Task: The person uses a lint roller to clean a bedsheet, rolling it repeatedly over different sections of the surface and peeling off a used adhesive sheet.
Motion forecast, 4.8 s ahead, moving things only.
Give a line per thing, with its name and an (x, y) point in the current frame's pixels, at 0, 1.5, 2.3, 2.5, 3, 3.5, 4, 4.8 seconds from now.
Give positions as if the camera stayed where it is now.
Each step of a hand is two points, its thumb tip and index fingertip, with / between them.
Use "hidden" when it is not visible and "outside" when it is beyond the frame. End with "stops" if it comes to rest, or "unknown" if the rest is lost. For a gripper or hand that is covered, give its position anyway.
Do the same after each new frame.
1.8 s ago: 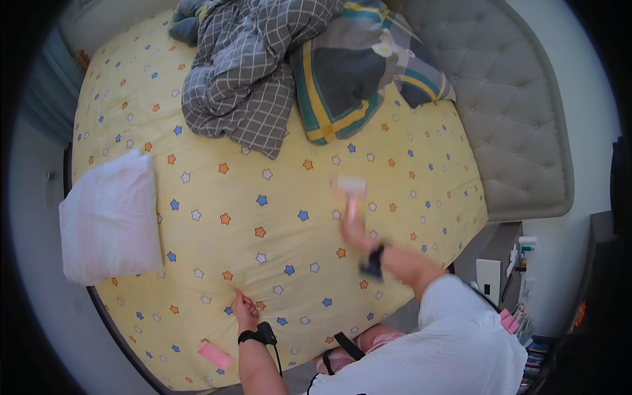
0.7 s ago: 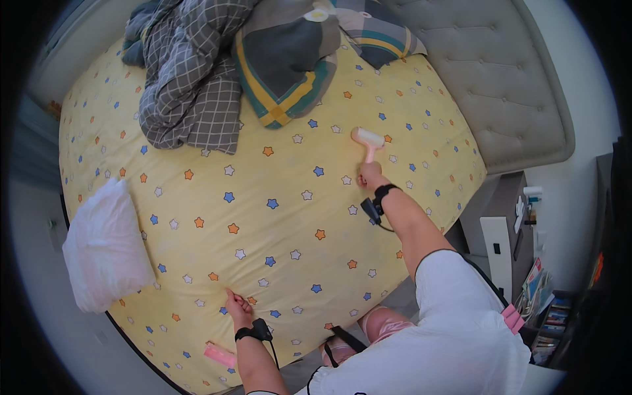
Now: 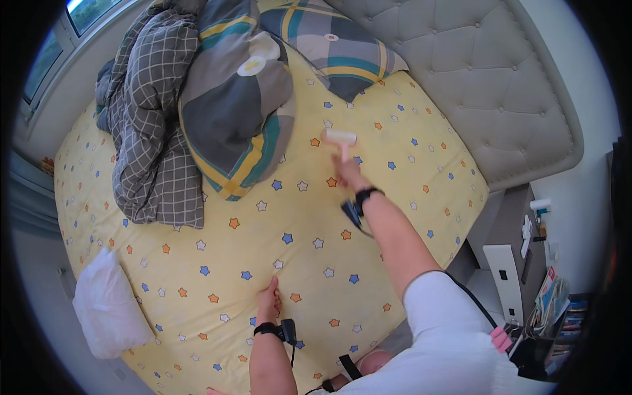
pink lint roller with white roll: (341, 140) (315, 100) (346, 164) (342, 293) (376, 162) (408, 141) (382, 200) (412, 182)
right hand: (334, 164)/(337, 178) (318, 117)/(323, 127) (340, 191)/(339, 191) (333, 306)/(333, 312) (363, 184)/(362, 192) (388, 160)/(390, 165) (373, 222)/(375, 233) (393, 198)/(389, 212)

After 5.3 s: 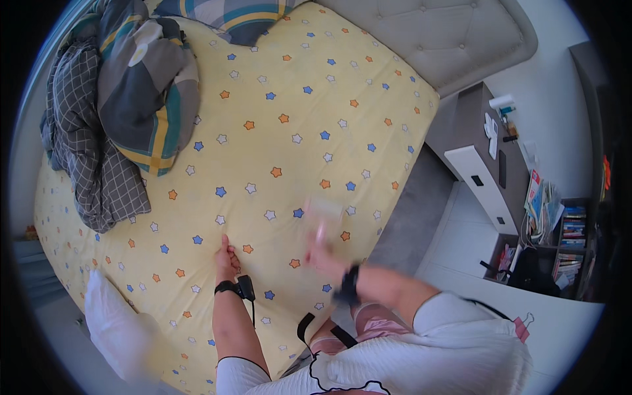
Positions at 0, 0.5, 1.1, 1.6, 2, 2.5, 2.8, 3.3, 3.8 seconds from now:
pink lint roller with white roll: (324, 213) (313, 289) (322, 287) (381, 182) (368, 188) (365, 238) (338, 230) (313, 246) (207, 325)
left hand: (224, 236)/(230, 252) (239, 265)/(248, 273) (265, 299)/(274, 302) (269, 329)/(281, 336) (277, 331)/(291, 339) (301, 337)/(312, 344) (306, 339)/(317, 345) (316, 345)/(327, 346) (276, 355)/(282, 356)
right hand: (310, 237)/(314, 239) (300, 295)/(302, 293) (307, 297)/(307, 307) (363, 195)/(359, 200) (355, 204)/(356, 208) (362, 262)/(363, 268) (359, 250)/(364, 247) (337, 244)/(333, 234) (220, 318)/(214, 312)

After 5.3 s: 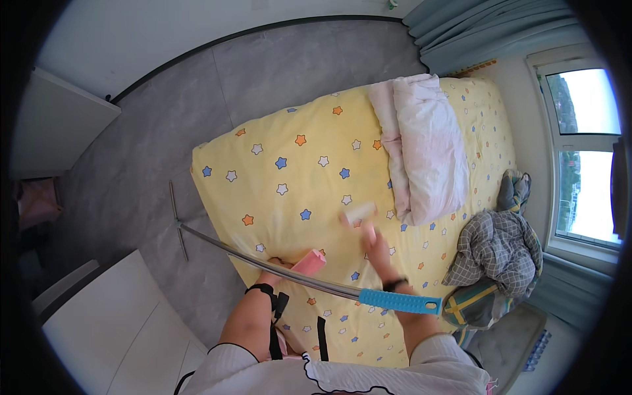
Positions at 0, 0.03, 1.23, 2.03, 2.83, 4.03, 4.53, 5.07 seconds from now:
pink lint roller with white roll: (360, 215) (352, 194) (374, 244) (378, 277) (366, 306) (361, 302) (424, 247) (456, 257)
left hand: (294, 264)/(286, 258) (296, 263)/(288, 258) (300, 266)/(292, 262) (296, 268)/(288, 259) (289, 267)/(284, 264) (277, 262)/(276, 264) (271, 259)/(266, 265) (276, 260)/(270, 268)
right hand: (361, 224)/(366, 217) (360, 207)/(365, 200) (380, 256)/(384, 251) (378, 286)/(380, 279) (358, 321)/(364, 316) (355, 306)/(365, 298) (402, 253)/(412, 246) (438, 261)/(434, 259)

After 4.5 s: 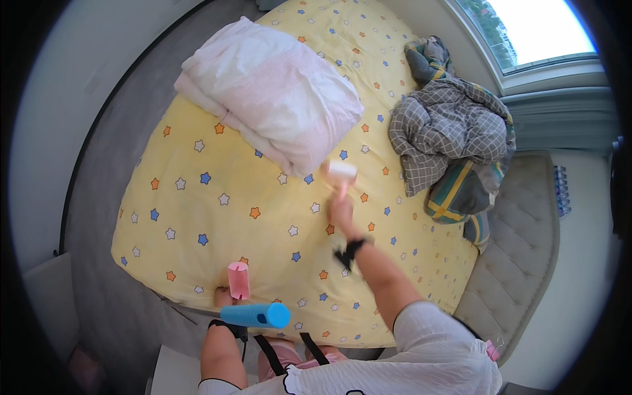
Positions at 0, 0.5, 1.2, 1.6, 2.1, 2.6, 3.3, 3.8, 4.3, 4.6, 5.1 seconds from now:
pink lint roller with white roll: (342, 175) (384, 158) (355, 149) (340, 268) (342, 223) (209, 200) (257, 255) (378, 302) (305, 297) (350, 302) (330, 303)
left hand: (228, 289)/(229, 297) (227, 290)/(228, 300) (227, 291)/(228, 300) (223, 292)/(226, 298) (228, 291)/(229, 300) (226, 286)/(230, 295) (221, 284)/(226, 297) (243, 300)/(246, 317) (237, 341)/(244, 347) (256, 344)/(262, 345) (251, 342)/(256, 346)
right hand: (324, 197)/(328, 183) (369, 175)/(364, 177) (348, 173)/(347, 175) (340, 285)/(341, 266) (344, 244)/(344, 236) (247, 216)/(250, 214) (291, 268)/(293, 265) (390, 309)/(391, 307) (326, 303)/(328, 301) (364, 310)/(366, 309) (346, 310)/(347, 310)

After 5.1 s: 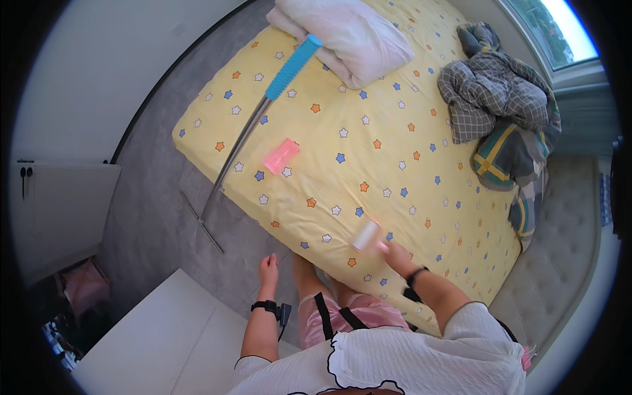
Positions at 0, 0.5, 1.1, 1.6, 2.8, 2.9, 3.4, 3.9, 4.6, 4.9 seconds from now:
pink lint roller with white roll: (368, 236) (260, 189) (265, 189) (268, 187) (391, 275) (362, 229) (402, 271) (377, 233) (413, 193) (402, 268)
left hand: (273, 254)/(276, 263) (274, 284)/(277, 292) (275, 285)/(279, 292) (244, 179)/(244, 190) (316, 204)/(308, 220) (308, 200)/(304, 219) (298, 199)/(300, 222) (294, 199)/(297, 222) (370, 178)/(355, 191) (370, 175)/(357, 190)
right hand: (383, 248)/(384, 250) (283, 210)/(287, 211) (283, 209)/(291, 213) (278, 210)/(289, 212) (399, 289)/(400, 287) (374, 250)/(375, 248) (404, 280)/(405, 280) (388, 248)/(388, 249) (410, 216)/(411, 212) (400, 282)/(401, 276)

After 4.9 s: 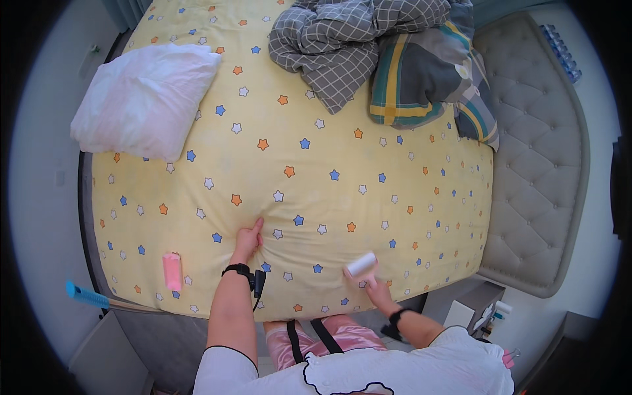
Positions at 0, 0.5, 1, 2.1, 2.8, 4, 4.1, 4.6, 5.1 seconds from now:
pink lint roller with white roll: (362, 268) (323, 174) (359, 139) (365, 283) (382, 288) (410, 272) (398, 270) (266, 231) (367, 256)
left hand: (261, 218)/(259, 242) (261, 218)/(259, 241) (260, 219)/(259, 243) (256, 218)/(255, 242) (260, 293)/(257, 304) (257, 358)/(262, 365) (261, 355)/(264, 362) (263, 305)/(262, 311) (254, 231)/(258, 249)
right hand: (368, 283)/(366, 276) (333, 200)/(331, 190) (355, 173)/(353, 168) (361, 296)/(369, 280) (392, 302)/(393, 298) (421, 276)/(422, 277) (412, 274)/(413, 275) (295, 238)/(295, 239) (379, 269)/(379, 266)

